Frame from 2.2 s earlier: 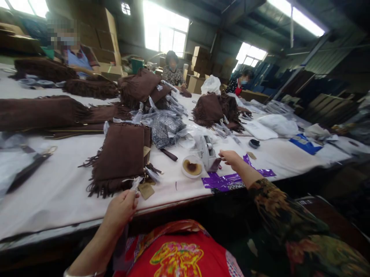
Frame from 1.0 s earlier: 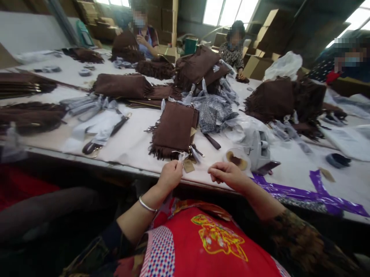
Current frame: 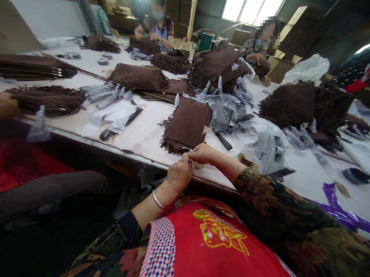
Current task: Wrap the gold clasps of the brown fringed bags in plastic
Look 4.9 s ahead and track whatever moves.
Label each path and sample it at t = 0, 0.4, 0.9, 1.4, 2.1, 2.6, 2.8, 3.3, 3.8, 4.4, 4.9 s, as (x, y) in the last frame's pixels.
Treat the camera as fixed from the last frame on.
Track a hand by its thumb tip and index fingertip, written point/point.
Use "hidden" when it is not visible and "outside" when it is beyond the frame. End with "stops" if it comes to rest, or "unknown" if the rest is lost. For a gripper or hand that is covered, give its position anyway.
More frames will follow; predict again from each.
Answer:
clear plastic sleeve: (188, 163) (188, 163) (186, 182) (188, 184) (192, 182) (206, 186) (206, 187) (216, 188) (219, 187) (220, 188) (197, 170)
left hand: (190, 162)/(187, 157) (189, 160)/(190, 165) (194, 161)/(193, 164) (191, 162)/(193, 168) (195, 155)/(198, 164) (195, 160)/(194, 165) (195, 162)/(196, 163) (194, 158)/(195, 159) (197, 157)/(196, 159) (195, 159)/(200, 164) unknown
right hand: (190, 158)/(194, 160) (194, 162)/(193, 165) (195, 163)/(195, 166) (192, 162)/(192, 165) (191, 152)/(196, 164) (199, 159)/(199, 164) (197, 161)/(197, 164) (197, 158)/(198, 164) (200, 161)/(200, 165) (200, 163)/(201, 168) (195, 165)/(193, 163)

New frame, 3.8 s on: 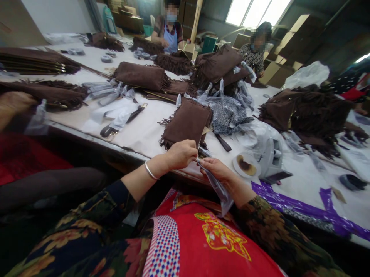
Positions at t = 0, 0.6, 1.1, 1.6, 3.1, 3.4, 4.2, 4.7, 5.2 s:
clear plastic sleeve: (217, 187) (218, 189) (196, 170) (195, 168) hidden hidden hidden hidden hidden
right hand: (200, 161)/(199, 165) (199, 163)/(199, 168) (194, 165)/(192, 163) (199, 170)/(195, 169) (217, 166)/(214, 164) (212, 174)/(207, 176) (205, 175)/(202, 176) (194, 177)/(196, 183) (225, 153)/(224, 160)

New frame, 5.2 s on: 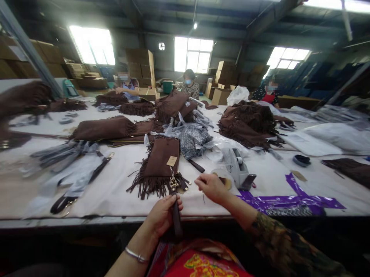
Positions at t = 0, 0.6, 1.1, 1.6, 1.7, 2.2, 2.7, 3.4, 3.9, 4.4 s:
brown fringed bag: (162, 159) (154, 161) (154, 163) (159, 166) (159, 168) (161, 165) (161, 163) (159, 167) (160, 165) (160, 165)
clear plastic sleeve: hidden hidden hidden (190, 202) (188, 209) (197, 198) (194, 197) (191, 213) (189, 218) (189, 219)
left hand: (179, 196)/(179, 198) (175, 200)/(177, 201) (177, 200)/(178, 201) (173, 193)/(176, 190) (174, 193)/(177, 189) (182, 198)/(175, 200) (180, 196)/(175, 197) (170, 190)/(176, 187) (178, 190)/(179, 190) (179, 197)/(180, 195)
right hand: (196, 181)/(198, 188) (198, 148)/(198, 151) (201, 149)/(202, 151) (191, 191)/(199, 199) (185, 195)/(194, 202) (211, 175)/(214, 180) (206, 185)/(208, 188) (187, 210)/(196, 218) (184, 215)/(189, 222) (182, 214)/(185, 219)

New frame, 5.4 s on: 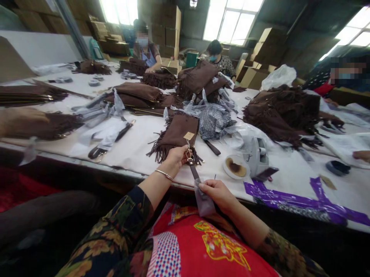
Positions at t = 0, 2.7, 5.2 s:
clear plastic sleeve: (204, 200) (177, 187) (180, 160)
left hand: (188, 146)/(189, 148) (186, 160)/(184, 165) (179, 162)/(179, 167)

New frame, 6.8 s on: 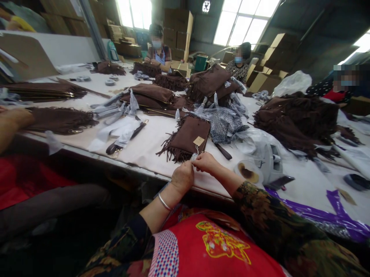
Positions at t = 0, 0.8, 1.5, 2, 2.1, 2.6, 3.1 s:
brown fringed bag: (190, 136) (194, 136) (193, 138) (192, 137) (192, 138) (194, 137) (198, 138)
clear plastic sleeve: (192, 163) (189, 192) (200, 194) (211, 198) (212, 198) (218, 201) (214, 204)
left hand: (191, 167)/(191, 166) (197, 166)/(196, 168) (203, 173)/(204, 173) (201, 167)/(198, 169) (200, 167)/(196, 169) (198, 166)/(199, 169) (203, 165)/(198, 169)
right hand: (193, 164)/(195, 168) (196, 169)/(196, 167) (199, 166)/(203, 173) (200, 170)/(199, 170) (200, 170)/(199, 171) (203, 168)/(204, 170) (202, 177)/(199, 175)

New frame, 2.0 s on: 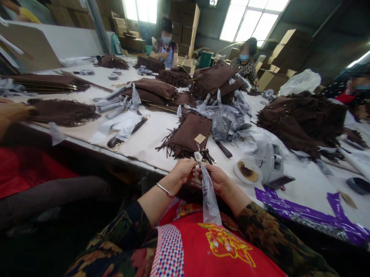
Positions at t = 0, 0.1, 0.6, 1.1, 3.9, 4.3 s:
brown fringed bag: (192, 133) (193, 133) (195, 133) (198, 134) (201, 130) (194, 133)
clear plastic sleeve: (209, 194) (209, 194) (215, 197) (211, 199) (199, 171) (192, 158)
left hand: (200, 163)/(197, 165) (199, 163)/(195, 165) (197, 162)/(198, 165) (202, 162)/(197, 165) (208, 165)/(203, 162) (201, 166)/(201, 162)
right hand: (199, 166)/(198, 166) (199, 166)/(198, 167) (202, 165)/(203, 167) (201, 173)/(198, 171) (217, 156)/(214, 154) (208, 157)/(206, 160)

